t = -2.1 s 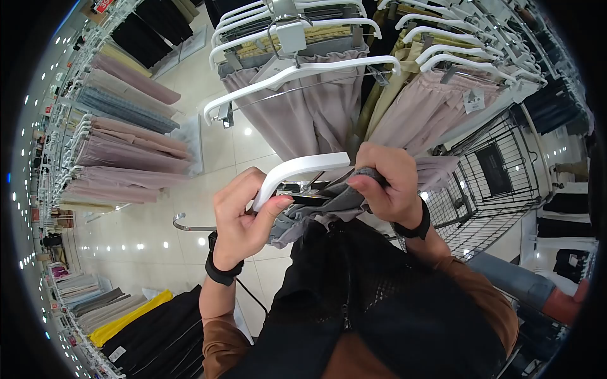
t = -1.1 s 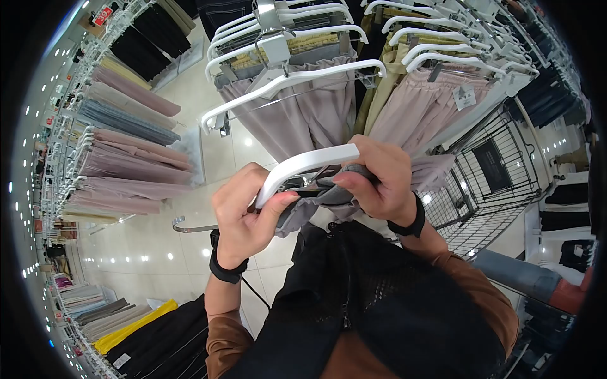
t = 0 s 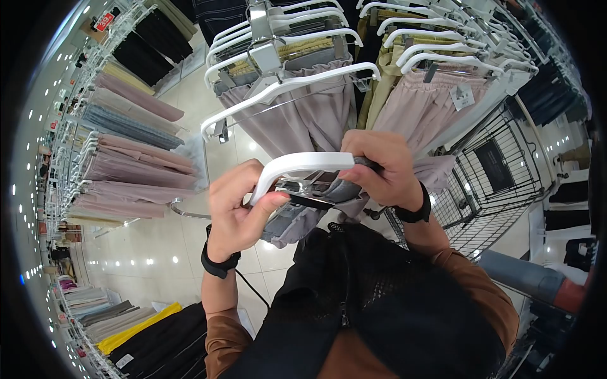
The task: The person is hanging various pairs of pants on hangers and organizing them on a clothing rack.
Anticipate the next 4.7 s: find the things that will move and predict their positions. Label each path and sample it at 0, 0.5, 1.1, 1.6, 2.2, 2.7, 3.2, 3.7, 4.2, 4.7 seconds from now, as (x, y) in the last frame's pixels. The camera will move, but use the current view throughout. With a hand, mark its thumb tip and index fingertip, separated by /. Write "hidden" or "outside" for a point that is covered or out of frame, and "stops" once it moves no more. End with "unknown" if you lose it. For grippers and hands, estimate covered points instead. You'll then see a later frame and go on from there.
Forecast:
white clip hanger: (280, 167) (295, 155) (272, 149) (248, 138) (185, 216) (158, 212) (170, 208) (171, 201) (174, 161) (186, 124)
mauve pants with gray waistband: (308, 210) (317, 196) (307, 188) (283, 187) (204, 260) (192, 253) (189, 250) (190, 235) (169, 200) (162, 152)
left hand: (290, 190)/(272, 182) (306, 185)/(289, 171) (173, 265)/(175, 265) (205, 213)/(206, 210) (161, 258)/(148, 246) (135, 243)/(134, 243) (163, 241)/(147, 231) (132, 240)/(120, 229) (111, 176)/(100, 157) (117, 132)/(111, 101)
right hand: (334, 175)/(348, 163) (323, 157)/(341, 146) (368, 74)/(351, 75) (339, 78)/(326, 95) (135, 258)/(145, 230) (132, 229)/(137, 218) (138, 231)/(145, 220) (208, 207)/(198, 192) (322, 173)/(317, 161) (358, 102)/(355, 100)

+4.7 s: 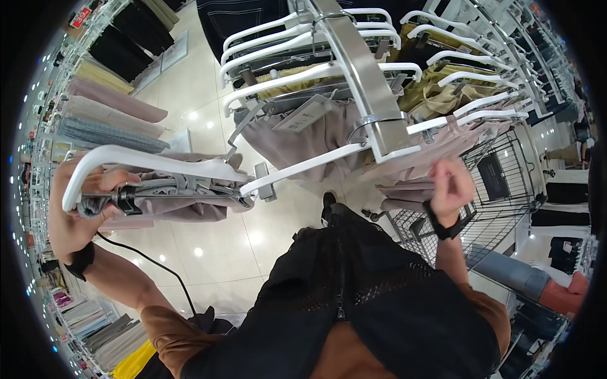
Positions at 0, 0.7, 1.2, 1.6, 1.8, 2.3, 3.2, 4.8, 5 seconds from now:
white clip hanger: (204, 169) (271, 108) (244, 135) (259, 111) (304, 101) (323, 99) (333, 101) stops
mauve pants with gray waistband: (171, 199) (236, 159) (218, 186) (247, 170) (283, 148) (307, 150) (345, 172) stops
mauve pants with gray waistband: (408, 194) (408, 194) (408, 194) (408, 194) (408, 194) (408, 194) (408, 194) (366, 274) (310, 316)
left hand: (115, 212)/(91, 163) (156, 138)/(138, 81) (120, 186)/(120, 159) (138, 192)/(105, 166) (191, 147)/(177, 127) (252, 139)/(249, 131) (317, 250)/(316, 250) (354, 297)/(350, 278) (314, 352)/(283, 317)
right hand: (430, 169)/(428, 166) (378, 141)/(346, 105) (330, 151)/(318, 146) (363, 109)/(357, 102) (387, 103)/(391, 95) (409, 92)/(417, 87) (457, 193)/(444, 201) (391, 321)/(395, 315) (386, 308)/(379, 297)

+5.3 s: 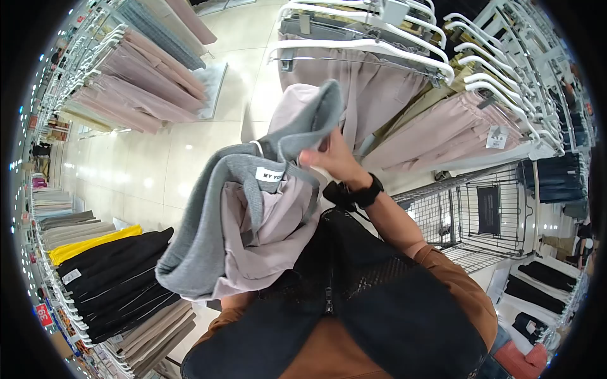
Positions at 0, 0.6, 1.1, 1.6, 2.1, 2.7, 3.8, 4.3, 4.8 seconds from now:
white clip hanger: (372, 45) (372, 45) (372, 45) (372, 45) (372, 45) (366, 29) (265, 149) (308, 202) (380, 249)
mauve pants with gray waistband: (256, 204) (201, 224) (203, 149) (274, 95) (245, 93) (241, 101) (205, 161) (287, 221) (318, 263)
left hand: (227, 203)/(230, 154) (139, 211)/(165, 158) (117, 196)/(152, 142) (243, 148)/(232, 134) (146, 92)/(133, 93) (149, 120)/(144, 120) (197, 160)/(195, 147) (309, 222)/(299, 211) (321, 266)/(303, 264)
right hand: (294, 160)/(301, 103) (240, 181)/(238, 157) (207, 75)/(221, 67) (244, 37)/(262, 43) (342, 76)/(352, 72) (364, 21)/(373, 26) (288, 147)/(282, 168) (340, 196)/(338, 185) (403, 238)/(391, 238)

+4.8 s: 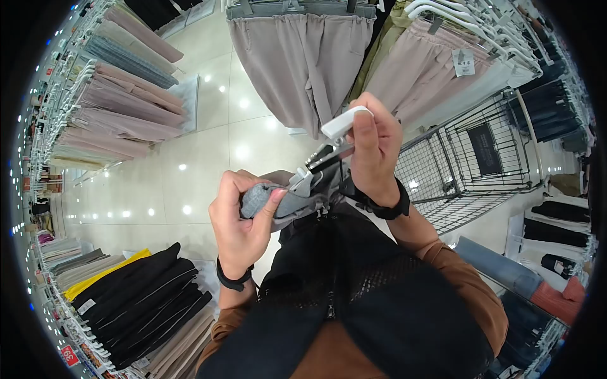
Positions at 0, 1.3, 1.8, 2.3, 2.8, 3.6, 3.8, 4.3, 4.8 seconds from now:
white clip hanger: (334, 142) (273, 126) (277, 90) (290, 110) (248, 138) (242, 160) (258, 144) (306, 152) (296, 155)
mauve pants with gray waistband: (289, 197) (283, 176) (279, 151) (281, 167) (291, 173) (278, 191) (282, 186) (313, 174) (325, 148)
left hand: (283, 186)/(260, 183) (280, 152)/(257, 139) (195, 145)/(153, 133) (181, 214)/(154, 183) (178, 204)/(174, 194) (182, 217)/(178, 208) (196, 215)/(193, 204) (221, 223)/(221, 214) (319, 199)/(299, 142)
right hand: (343, 108)/(343, 129) (261, 129)/(272, 107) (324, 168)/(326, 165) (295, 102)/(285, 104) (350, 127)/(348, 123) (319, 149)/(309, 153) (332, 141)/(323, 149) (332, 178)/(351, 171) (323, 191)/(325, 174)

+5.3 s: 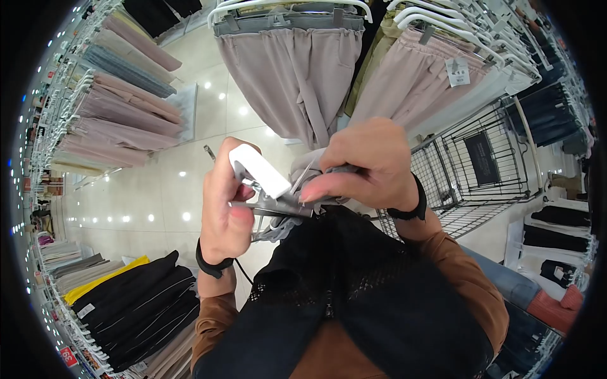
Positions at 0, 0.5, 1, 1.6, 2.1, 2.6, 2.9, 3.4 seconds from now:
white clip hanger: (251, 171) (217, 247) (216, 185) (226, 158) (248, 127) (215, 86) (234, 58) (275, 17)
mauve pants with gray waistband: (313, 185) (316, 194) (317, 200) (302, 188) (281, 170) (242, 103) (257, 83) (248, 58)
left hand: (240, 214)/(252, 163) (246, 255)/(261, 170) (276, 218)/(237, 150) (266, 177)/(236, 165) (271, 149)/(248, 139) (187, 136)/(166, 125) (202, 106)/(202, 95) (207, 41)/(201, 45)
right hand: (303, 197)/(336, 171) (303, 170)/(344, 157) (284, 183)/(333, 156) (274, 165)/(314, 139) (256, 139)/(284, 105) (310, 56)/(321, 51) (366, 20)/(350, 25) (373, 32)/(356, 34)

